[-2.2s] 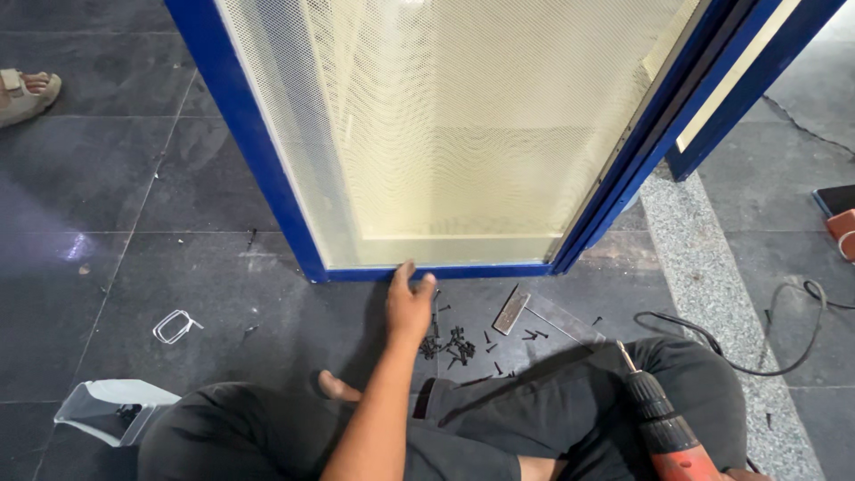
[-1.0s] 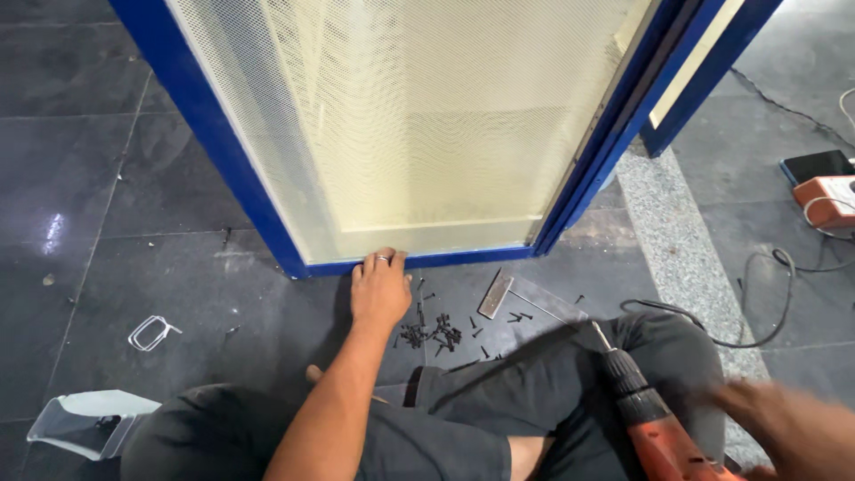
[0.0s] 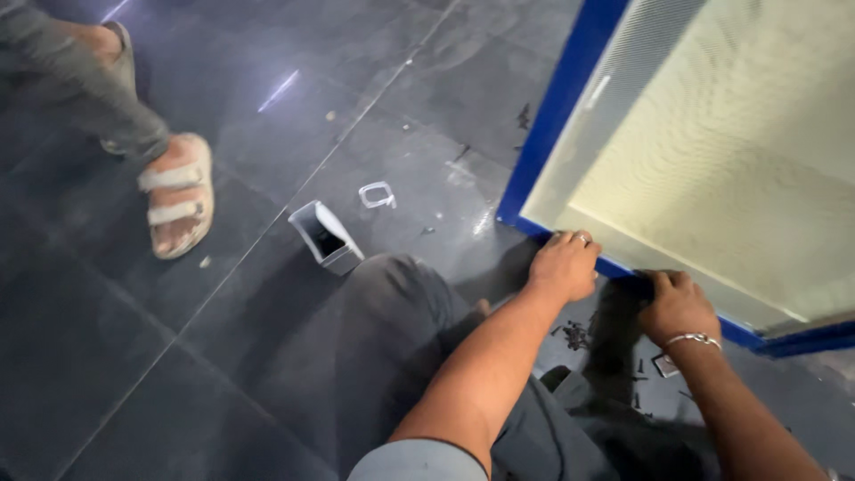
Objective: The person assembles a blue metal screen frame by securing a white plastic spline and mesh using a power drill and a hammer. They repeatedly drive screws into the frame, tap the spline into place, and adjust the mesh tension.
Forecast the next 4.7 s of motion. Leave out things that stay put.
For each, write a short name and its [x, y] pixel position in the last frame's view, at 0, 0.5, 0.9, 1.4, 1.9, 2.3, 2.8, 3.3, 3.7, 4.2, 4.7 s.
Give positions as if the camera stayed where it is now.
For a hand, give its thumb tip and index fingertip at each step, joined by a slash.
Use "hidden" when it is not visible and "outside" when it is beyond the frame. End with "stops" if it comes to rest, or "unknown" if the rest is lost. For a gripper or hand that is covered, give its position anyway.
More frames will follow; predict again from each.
left hand: [588, 273]/[590, 247] [563, 249]/[566, 239] [538, 234]/[524, 220] [523, 216]/[491, 200] [524, 213]/[495, 199] [531, 211]/[499, 201] [528, 208]/[508, 204] [531, 210]/[500, 199] [529, 214]/[504, 200] [520, 215]/[486, 192] [640, 385]/[624, 370]
right hand: [649, 302]/[648, 271] [677, 326]/[684, 290] [666, 325]/[679, 288] [664, 330]/[680, 290] [645, 294]/[650, 277] [512, 189]/[500, 167] [510, 192]/[511, 172] [501, 200]/[498, 186] [516, 209]/[507, 185] [524, 262]/[523, 232] outside

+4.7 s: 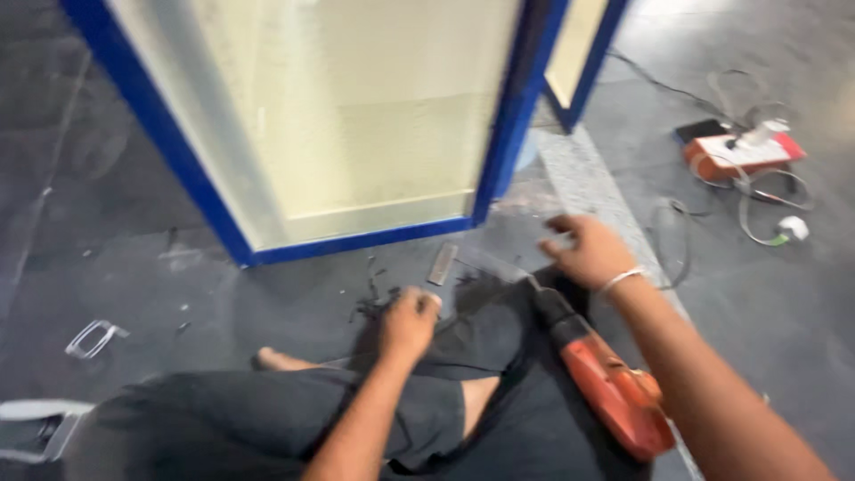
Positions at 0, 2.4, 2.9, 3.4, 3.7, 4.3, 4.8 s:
white plastic strip: hidden outside [168, 280] [386, 250] [353, 229] [322, 233] [316, 236]
white plastic strip: hidden hidden [72, 373] [295, 241] [244, 279] [236, 279] [236, 279]
left hand: [428, 297]/[417, 297] outside [133, 371]/[138, 367] [356, 266]/[354, 263] [279, 284]/[265, 275] [273, 242]/[240, 245] [271, 243]/[237, 245]
right hand: [536, 244]/[543, 225] [452, 227]/[459, 220] [452, 234]/[448, 232] [444, 242]/[438, 243] [404, 220]/[402, 223] [359, 229]/[368, 226] [366, 229]/[379, 233]

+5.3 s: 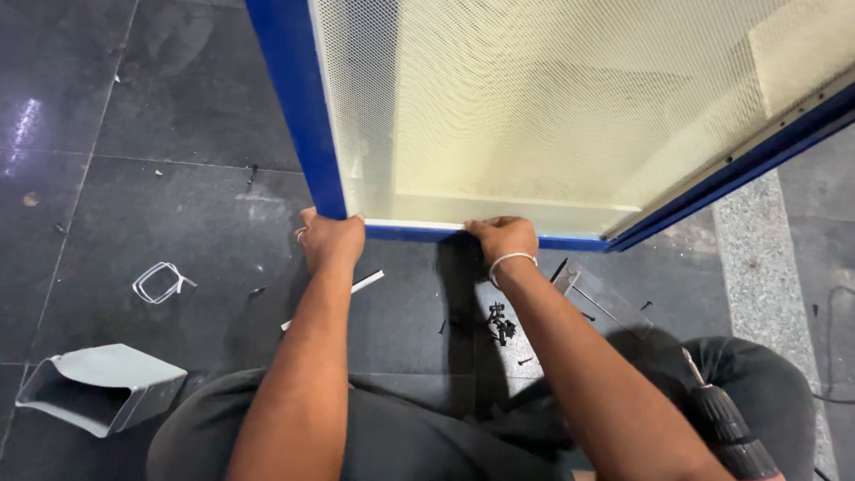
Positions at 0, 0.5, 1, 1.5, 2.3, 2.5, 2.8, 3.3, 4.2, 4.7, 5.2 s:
white plastic strip: [351, 289] [351, 289] [351, 289] [351, 289] [351, 289] [351, 289] [350, 314] [561, 246] [561, 245] outside outside
left hand: [356, 219]/[316, 211] [382, 233]/[367, 223] [393, 237]/[394, 233] [337, 287]/[315, 263] [359, 226]/[332, 214] [340, 229]/[298, 207] [272, 257]/[256, 233] [470, 233]/[468, 221] [489, 230]/[482, 220] unknown
right hand: [467, 225]/[482, 232] [462, 234]/[462, 227] [451, 249]/[445, 229] [435, 292]/[424, 258] [383, 259]/[378, 235] [394, 266]/[375, 241] [396, 288]/[393, 280] [599, 237]/[596, 223] [595, 256]/[595, 248] unknown

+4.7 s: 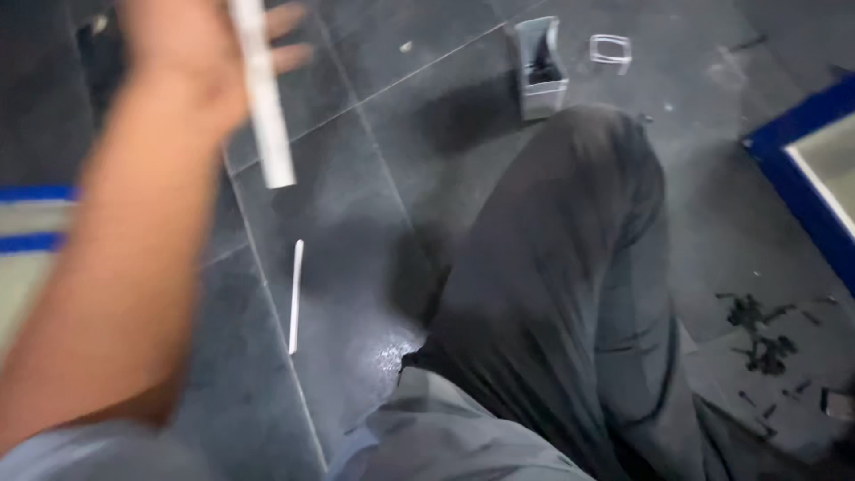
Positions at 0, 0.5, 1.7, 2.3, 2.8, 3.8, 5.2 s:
white plastic strip: [262, 87] [344, 203] [668, 197] stops
white plastic strip: [295, 297] [350, 260] outside outside outside outside outside
left hand: outside [351, 227]/[340, 226] [759, 246]/[769, 221] [815, 294]/[848, 282] [807, 295]/[850, 284] [811, 299]/[850, 276] [816, 300]/[848, 278]

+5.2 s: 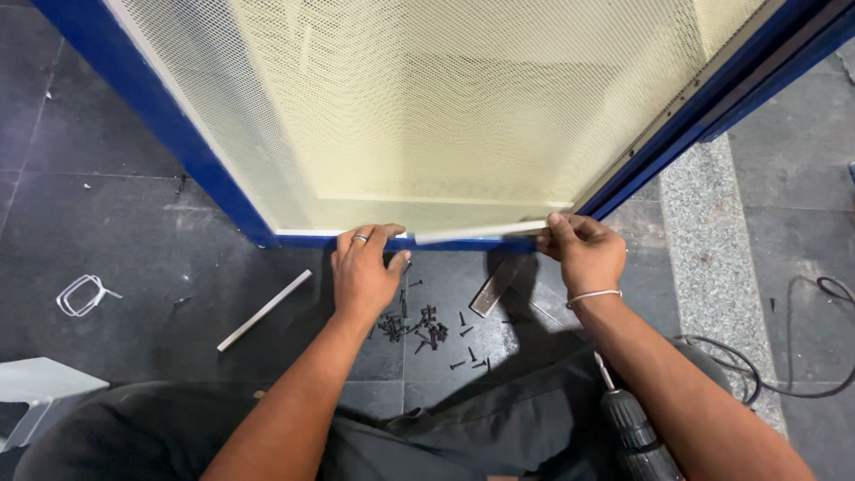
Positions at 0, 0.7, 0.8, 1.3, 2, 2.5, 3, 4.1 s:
orange power drill: [637, 452] [637, 452] [637, 452] [637, 452] [637, 452] [637, 452] outside outside
white plastic strip: [481, 231] [475, 236] [474, 236] [470, 238] [467, 242] [458, 242] stops
left hand: [408, 257]/[399, 231] [417, 243]/[417, 234] [417, 244]/[418, 233] [422, 257]/[429, 241] [450, 261]/[455, 249] [388, 272]/[384, 255] [391, 308]/[384, 290] [441, 288]/[456, 286]
right hand: [555, 217]/[551, 223] [526, 234]/[532, 234] [522, 240]/[524, 237] [518, 259]/[507, 243] [484, 267]/[472, 248] [533, 274]/[529, 256] outside/[694, 476] outside/[641, 446]

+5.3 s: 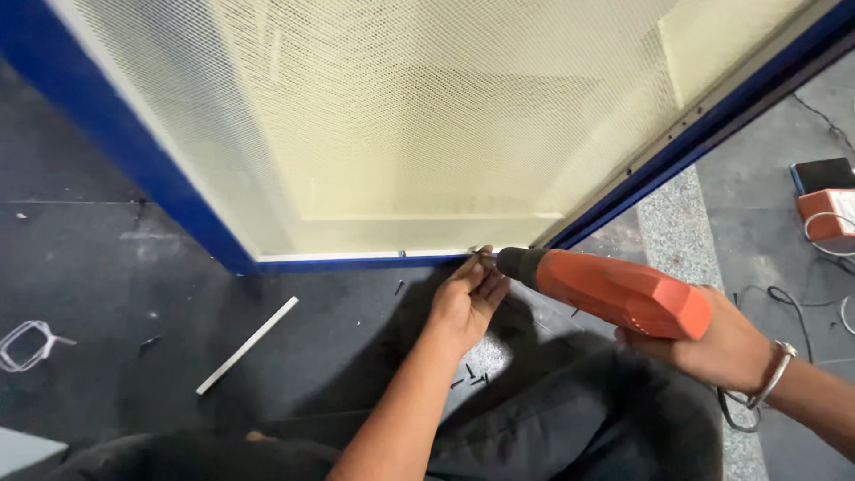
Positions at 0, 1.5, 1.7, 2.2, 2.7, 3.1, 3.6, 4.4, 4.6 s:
orange power drill: [608, 287] [569, 206] [570, 207] [572, 204] [566, 203] [566, 205] [561, 192] [539, 209] [546, 215]
left hand: [478, 266]/[487, 253] [586, 173]/[569, 187] [589, 177]/[574, 188] [595, 184]/[586, 188] [583, 171]/[573, 182] [586, 176]/[571, 186] [572, 168]/[559, 182] [155, 141]/[157, 145] [102, 135]/[199, 151]
right hand: [618, 343]/[618, 300] [588, 263]/[599, 239] [592, 263]/[595, 238] [616, 260]/[604, 234] [605, 258]/[595, 228] [594, 260]/[575, 223] [598, 256]/[598, 231] [583, 244]/[573, 208] [611, 248]/[612, 221]

